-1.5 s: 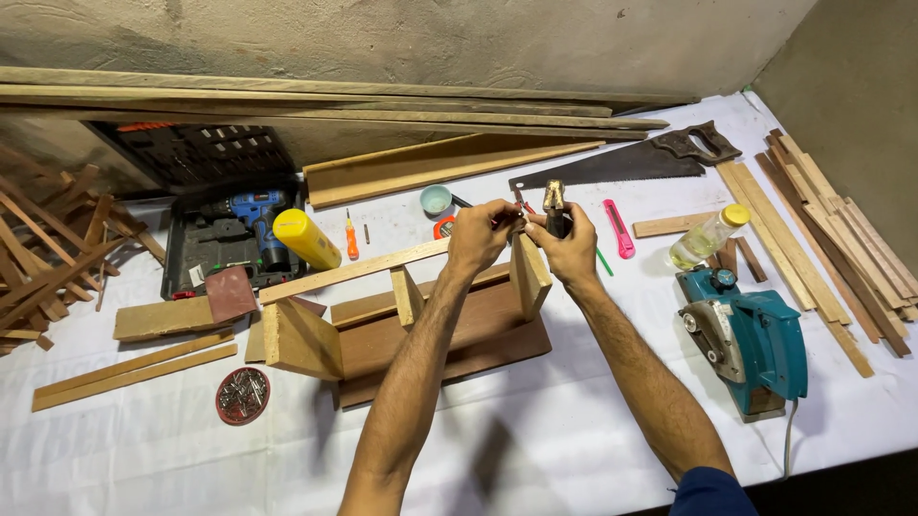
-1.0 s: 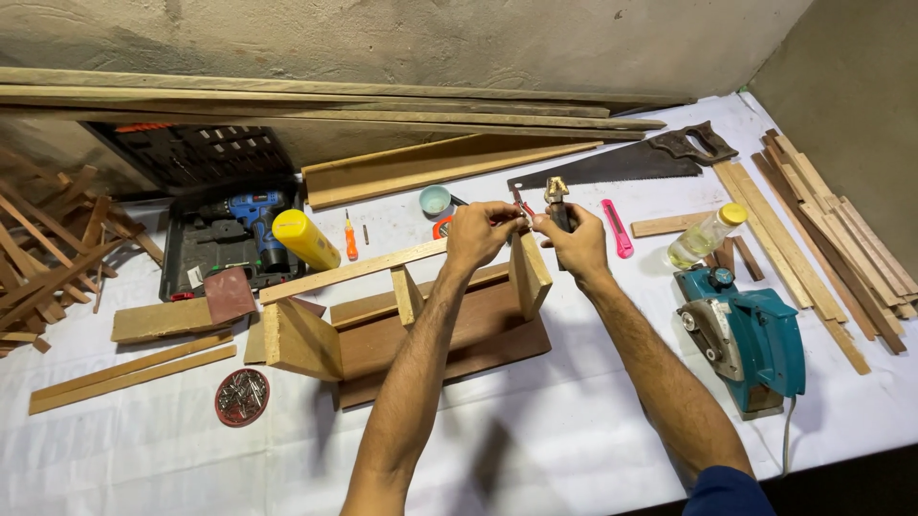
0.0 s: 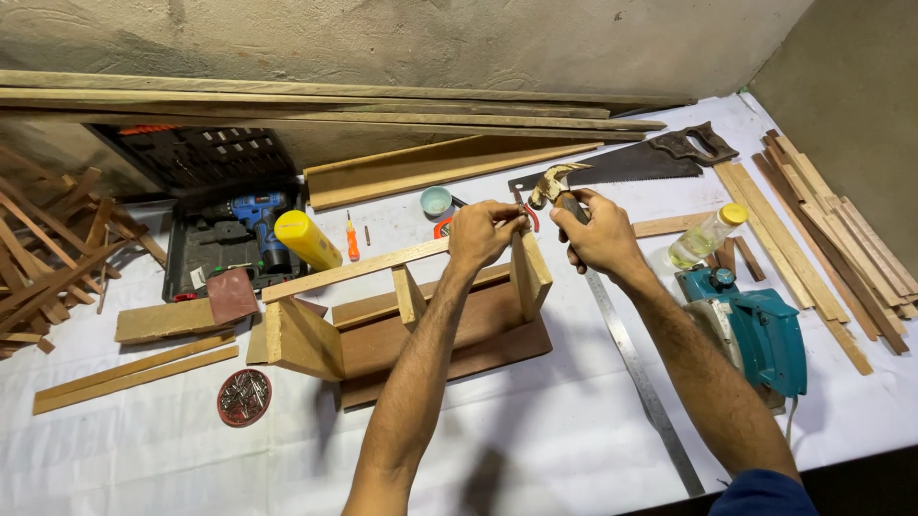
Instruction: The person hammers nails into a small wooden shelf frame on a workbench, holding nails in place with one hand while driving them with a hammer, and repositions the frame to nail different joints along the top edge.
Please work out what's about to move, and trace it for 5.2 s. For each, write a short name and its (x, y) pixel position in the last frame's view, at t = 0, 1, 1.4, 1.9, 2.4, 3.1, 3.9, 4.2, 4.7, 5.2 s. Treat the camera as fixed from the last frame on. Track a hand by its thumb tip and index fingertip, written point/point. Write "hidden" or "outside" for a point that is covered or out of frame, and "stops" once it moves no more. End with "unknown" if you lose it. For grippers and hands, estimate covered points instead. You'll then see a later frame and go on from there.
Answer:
claw hammer with black handle: (565, 199) (561, 205) (555, 206) (550, 211) (555, 211) (569, 197) (555, 216) (568, 205) (555, 217) (564, 212)
left hand: (527, 221)/(521, 212) (523, 222)/(521, 214) (526, 225)/(520, 215) (526, 223)/(520, 216) (524, 225)/(521, 217) (516, 220)/(506, 219) (518, 221)/(502, 229) stops

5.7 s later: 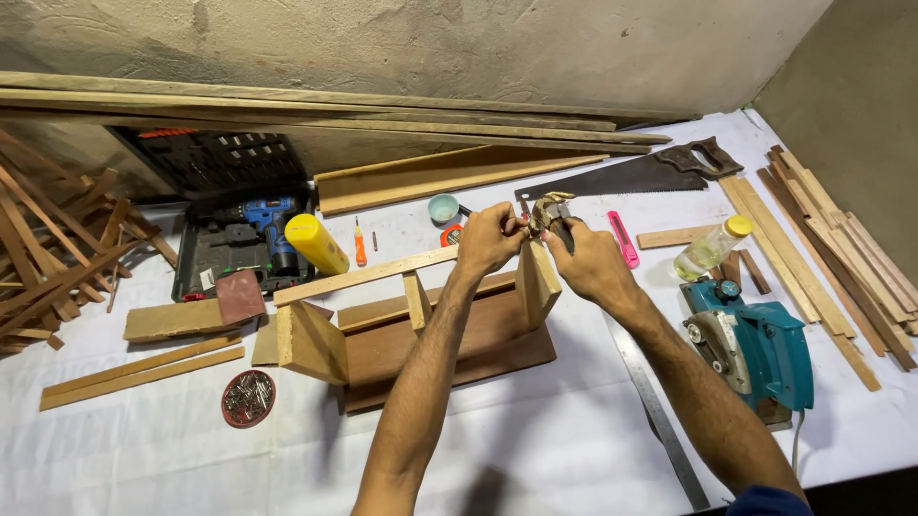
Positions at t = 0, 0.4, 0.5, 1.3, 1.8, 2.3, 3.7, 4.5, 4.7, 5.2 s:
claw hammer with black handle: (556, 225) (562, 223) (566, 218) (540, 307) (508, 342) (503, 338) hidden (523, 328) stops
thin pale wooden strip: (403, 265) (403, 265) (403, 265) (403, 265) (403, 265) (403, 265) (450, 237) (461, 236) (467, 234) (469, 233)
left hand: (524, 229)/(505, 239) (520, 227)/(505, 237) (519, 227)/(505, 238) (508, 295)/(504, 291) (491, 366)/(484, 358) (480, 372)/(476, 368) (306, 286)/(313, 268) (305, 282)/(320, 268) (313, 281)/(327, 268) (301, 288)/(311, 273)
right hand: (548, 236)/(562, 230) (555, 233)/(566, 229) (556, 229)/(566, 228) (531, 325)/(540, 307) (505, 359)/(518, 343) (508, 356)/(518, 349) (311, 285)/(302, 272) stops

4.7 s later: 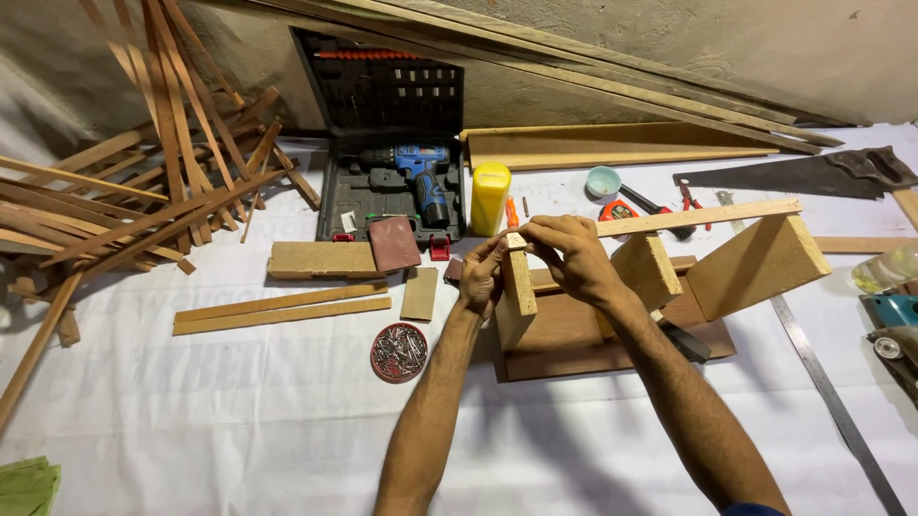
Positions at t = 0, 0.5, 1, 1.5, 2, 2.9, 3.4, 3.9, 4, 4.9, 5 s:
thin pale wooden strip: (658, 222) (658, 223) (661, 223) (657, 224) (659, 222) (618, 222) stops
left hand: (504, 242)/(515, 232) (510, 245)/(513, 233) (512, 243)/(513, 233) (508, 239)/(510, 230) (509, 240)/(511, 232) (428, 277)/(427, 269) (384, 340)/(381, 334) (383, 340)/(379, 331) (382, 339)/(378, 330) (392, 339)/(389, 328) (394, 337)/(390, 327)
right hand: (528, 248)/(518, 230) (527, 250)/(522, 231) (528, 248)/(525, 230) (524, 250)/(521, 228) (525, 250)/(524, 227) (446, 285)/(431, 268) (408, 336)/(396, 332) (396, 341)/(386, 325) (398, 339)/(389, 327) (398, 327)/(395, 319) (401, 328)/(398, 320)

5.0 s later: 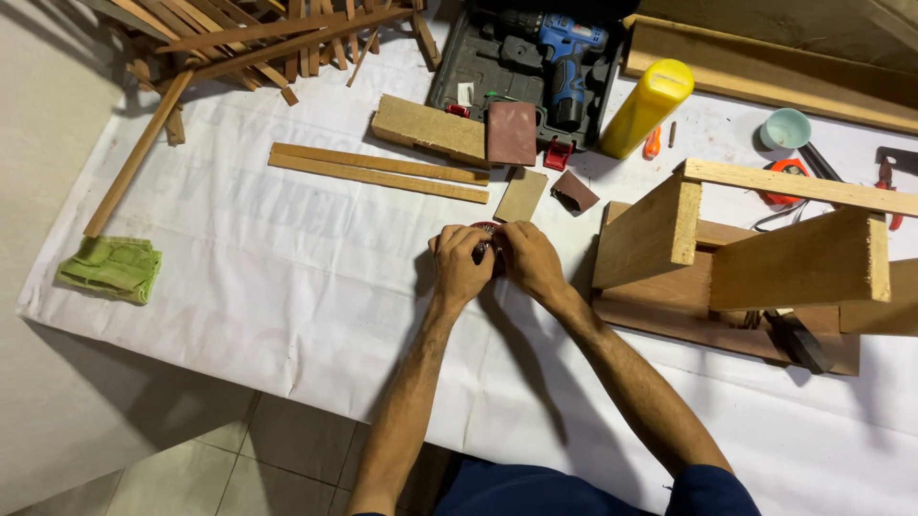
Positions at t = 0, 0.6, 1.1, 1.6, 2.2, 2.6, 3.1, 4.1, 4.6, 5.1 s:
claw hammer with black handle: (787, 335) (787, 335) (787, 335) (766, 324) (820, 334) outside (782, 165) (741, 132) (756, 143) (750, 141)
small steel nail: hidden (535, 275) (644, 334) (699, 332) (743, 341) (775, 320) (660, 152) (666, 162) (663, 155) (664, 152)
left hand: (489, 249)/(488, 237) (538, 281)/(529, 268) (643, 341)/(644, 325) (701, 336)/(697, 328) (743, 349)/(740, 337) (772, 329)/(768, 316) (657, 156)/(655, 143) (660, 165)/(660, 154) (660, 157)/(661, 146) (657, 155)/(657, 145)
right hand: (500, 242)/(499, 233) (537, 282)/(541, 273) (662, 363)/(674, 364) (753, 341)/(776, 316) (815, 342)/(812, 334) (887, 376)/(873, 356) (762, 187)/(750, 187) (725, 144)/(715, 158) (742, 166)/(739, 157) (731, 168)/(730, 166)

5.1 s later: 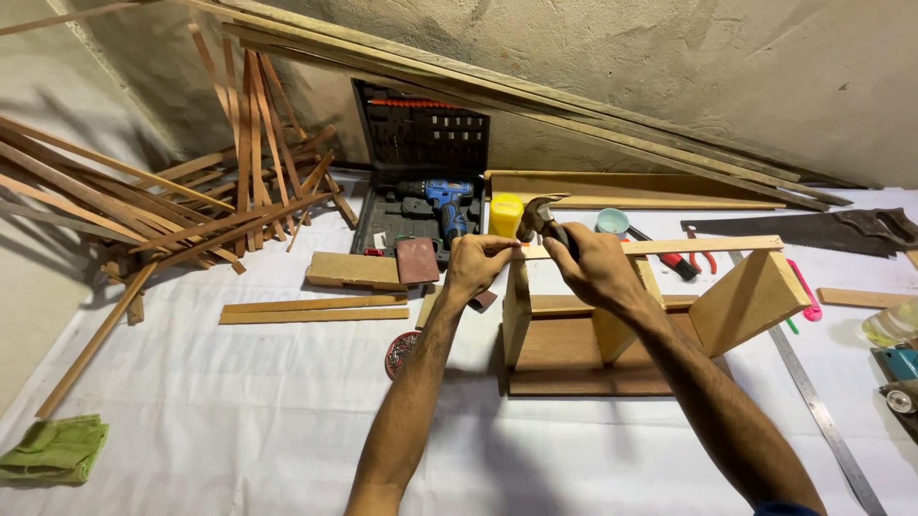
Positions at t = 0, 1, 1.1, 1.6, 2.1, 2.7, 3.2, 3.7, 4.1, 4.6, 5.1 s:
claw hammer with black handle: (551, 226) (554, 226) (546, 239) (548, 239) (543, 242) (543, 242) (586, 295) (571, 353) (549, 358) (541, 359) (558, 361)
left hand: (515, 248)/(515, 242) (516, 252)/(498, 235) (513, 250)/(497, 236) (514, 253)/(496, 240) (515, 253)/(496, 241) (516, 253)/(496, 243) (515, 278)/(502, 268) (550, 362)/(539, 363) (525, 385)/(519, 385) (504, 396)/(496, 392) (460, 396)/(450, 392)
right hand: (547, 244)/(553, 244) (547, 244)/(553, 241) (546, 249)/(553, 251) (543, 253)/(551, 253) (543, 252)/(552, 253) (541, 254)/(548, 248) (572, 306)/(582, 298) (563, 359)/(574, 351) (544, 370)/(555, 352) (539, 372)/(544, 348) (498, 404)/(498, 392)

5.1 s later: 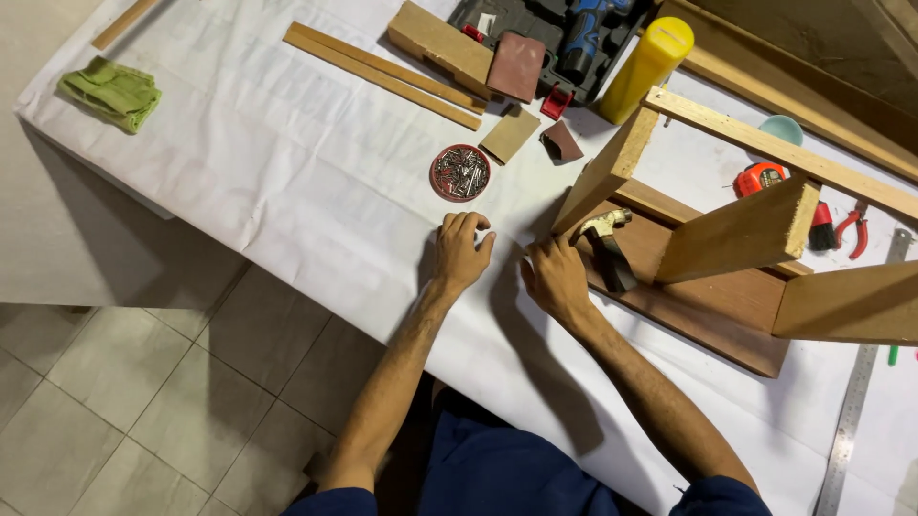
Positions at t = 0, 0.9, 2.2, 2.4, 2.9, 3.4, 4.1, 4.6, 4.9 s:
claw hammer with black handle: (608, 254) (608, 254) (608, 254) (608, 254) (608, 254) (608, 254) (603, 242) (785, 258) (874, 170)
small steel nail: hidden hidden hidden hidden (467, 172) (529, 235) (591, 269) (708, 240) (793, 157)
left hand: (492, 236)/(485, 227) (456, 192)/(450, 171) (465, 181)/(464, 165) (464, 171)/(465, 161) (463, 176)/(463, 167) (527, 238)/(529, 231) (584, 274)/(586, 266) (701, 241)/(697, 232) (791, 158)/(790, 147)
right hand: (525, 262)/(532, 251) (474, 188)/(478, 163) (478, 173)/(475, 163) (471, 170)/(472, 164) (470, 173)/(473, 166) (541, 253)/(550, 257) (590, 250)/(609, 247) (728, 257)/(740, 254) (818, 183)/(865, 163)

